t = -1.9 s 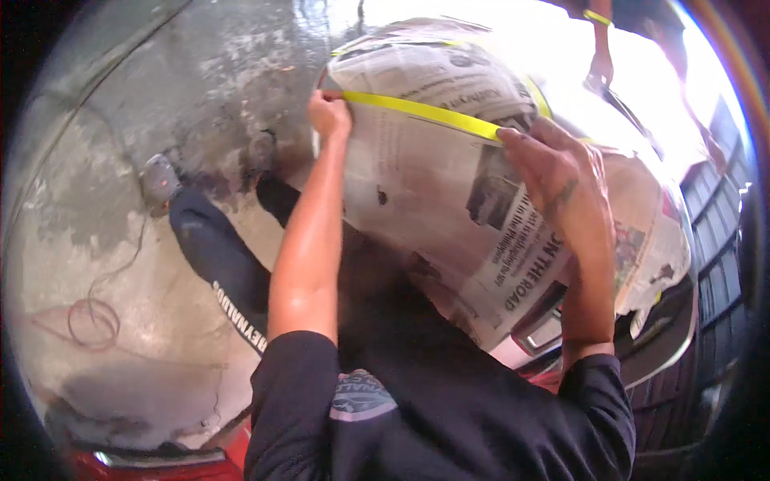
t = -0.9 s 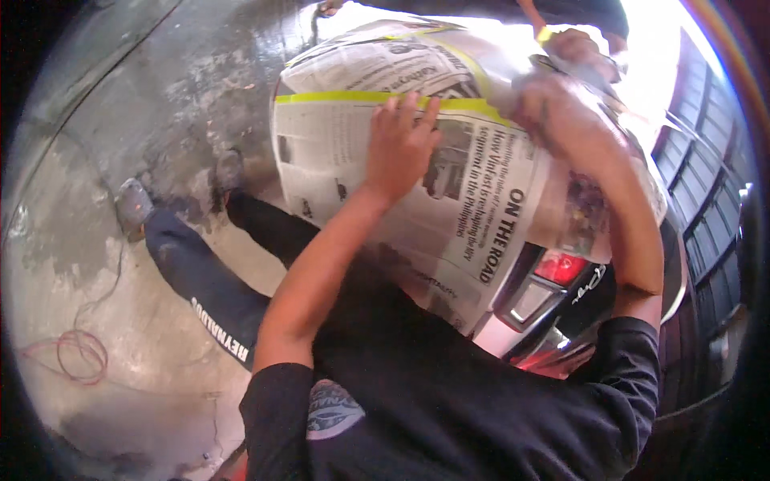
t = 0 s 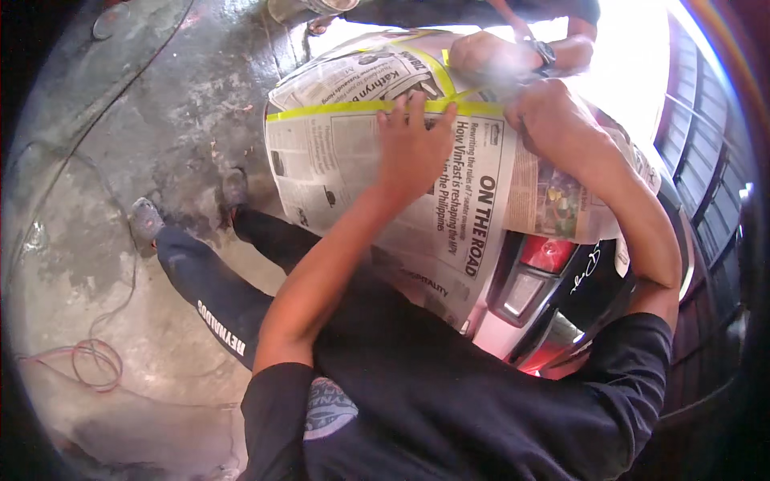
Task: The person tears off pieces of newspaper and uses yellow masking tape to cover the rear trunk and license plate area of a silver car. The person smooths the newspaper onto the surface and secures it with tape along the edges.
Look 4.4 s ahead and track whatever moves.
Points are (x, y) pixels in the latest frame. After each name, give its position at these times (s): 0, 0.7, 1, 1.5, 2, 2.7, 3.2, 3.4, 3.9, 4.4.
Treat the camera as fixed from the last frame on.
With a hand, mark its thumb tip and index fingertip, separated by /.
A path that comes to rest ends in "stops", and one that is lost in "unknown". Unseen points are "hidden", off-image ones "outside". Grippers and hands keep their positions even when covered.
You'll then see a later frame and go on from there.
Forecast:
yellow masking tape roll with blue core: hidden (581, 161) (600, 223) (517, 302) (469, 280) (443, 327) (438, 324) (440, 323) (408, 317) (385, 310)
newspaper sheet headlined ON THE ROAD: (391, 210) (411, 219) (420, 204) (463, 240) (448, 246) (422, 255) (433, 265) (427, 269) (430, 271) (431, 275)
left hand: (445, 138)/(450, 106) (452, 134)/(451, 101) (494, 148)/(499, 110) (471, 256)/(475, 233) (469, 222)/(469, 216) (441, 285)/(439, 277) (446, 299)/(446, 292) (449, 296)/(449, 290) (440, 301)/(439, 295) (429, 305)/(427, 302)
right hand: (521, 120)/(522, 125) (556, 195)/(549, 162) (581, 250)/(590, 215) (507, 302)/(515, 280) (450, 283)/(462, 266) (443, 323)/(448, 318) (443, 318)/(436, 324) (447, 315)/(439, 322) (414, 313)/(412, 310) (394, 309)/(387, 303)

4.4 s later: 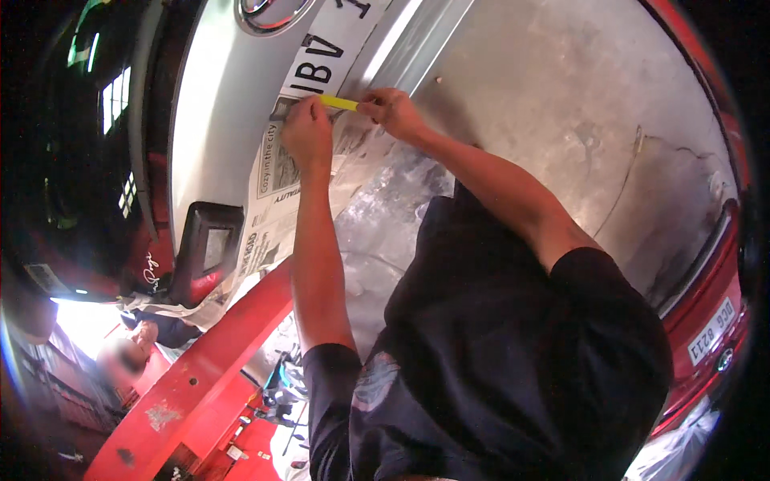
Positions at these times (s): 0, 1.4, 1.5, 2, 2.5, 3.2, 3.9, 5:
yellow masking tape roll with blue core: (373, 108) (349, 104) (349, 102) (398, 102) (423, 141) (433, 159) (423, 105) (418, 134)
newspaper sheet headlined ON THE ROAD: (289, 198) (285, 202) (286, 202) (292, 197) (302, 184) (302, 184) (284, 180) (302, 183)
left hand: (316, 99)/(316, 99) (321, 103)/(308, 96) (322, 104)/(309, 99) (330, 110)/(318, 101) (417, 147)/(412, 145) (406, 155)/(402, 148) (401, 136)/(395, 118) (420, 192)/(418, 181)
right hand: (362, 107)/(365, 105) (340, 104)/(345, 95) (342, 103)/(345, 93) (399, 105)/(396, 91) (434, 136)/(427, 124) (428, 168)/(430, 167) (408, 113)/(409, 113) (405, 144)/(402, 127)

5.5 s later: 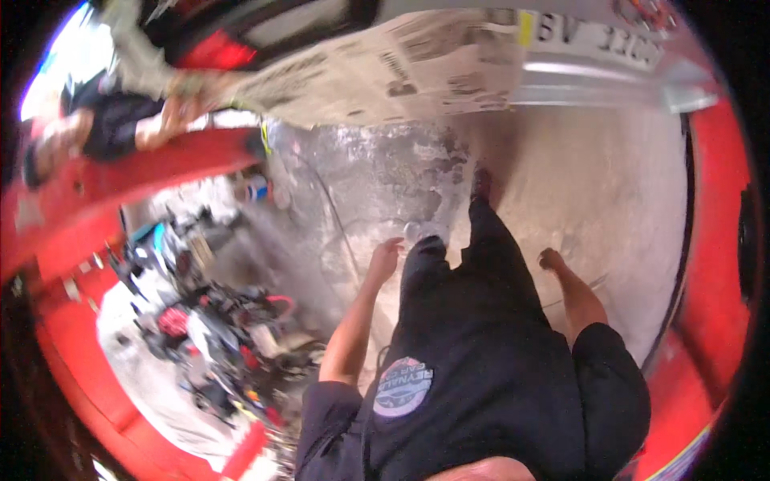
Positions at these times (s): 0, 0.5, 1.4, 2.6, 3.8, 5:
yellow masking tape roll with blue core: (446, 167) (414, 209) (206, 302) (148, 374) (249, 386) (235, 337)
folded newspaper sheet with color photos: hidden hidden (192, 377) (168, 374) (253, 357) (235, 307)
left hand: (392, 251)/(400, 243) (379, 315)/(379, 307) (250, 389)/(249, 388) (179, 383)/(171, 377) (232, 368)/(229, 354) (220, 325)/(223, 317)
right hand: (536, 258)/(534, 255) (422, 223)/(414, 219) (214, 309)/(213, 308) (164, 380)/(161, 381) (237, 384)/(231, 368) (227, 336)/(226, 321)

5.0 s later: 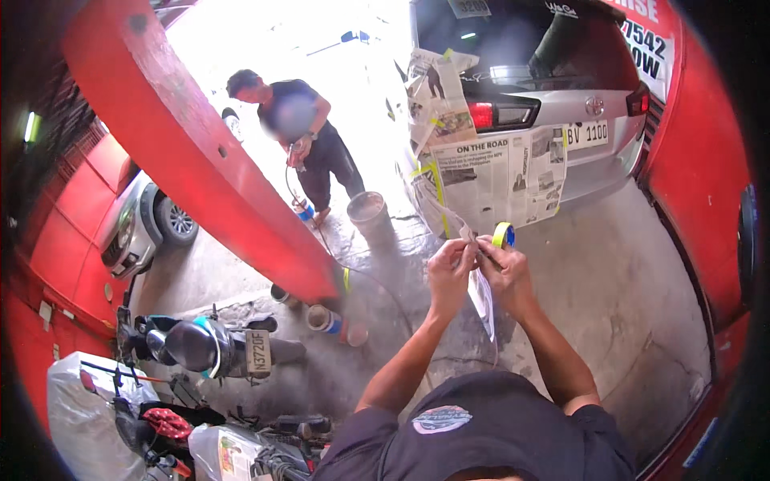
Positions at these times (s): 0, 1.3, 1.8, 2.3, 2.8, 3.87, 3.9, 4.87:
yellow masking tape roll with blue core: (504, 238) (555, 224) (586, 214) (604, 181) (609, 159) stops
folded newspaper sheet with color photos: (469, 259) (522, 256) (560, 247) (579, 205) (589, 177) (600, 183) stops
left hand: (474, 247)/(475, 244) (530, 229)/(530, 226) (566, 220)/(565, 218) (581, 185)/(578, 186) (595, 164)/(594, 159) (613, 177)/(606, 165) (613, 177)/(606, 166) (607, 179)/(602, 173)
right hand: (483, 257)/(482, 242) (542, 235)/(536, 223) (576, 220)/(570, 220) (595, 189)/(588, 180) (604, 167)/(597, 159) (609, 171)/(603, 168) stops

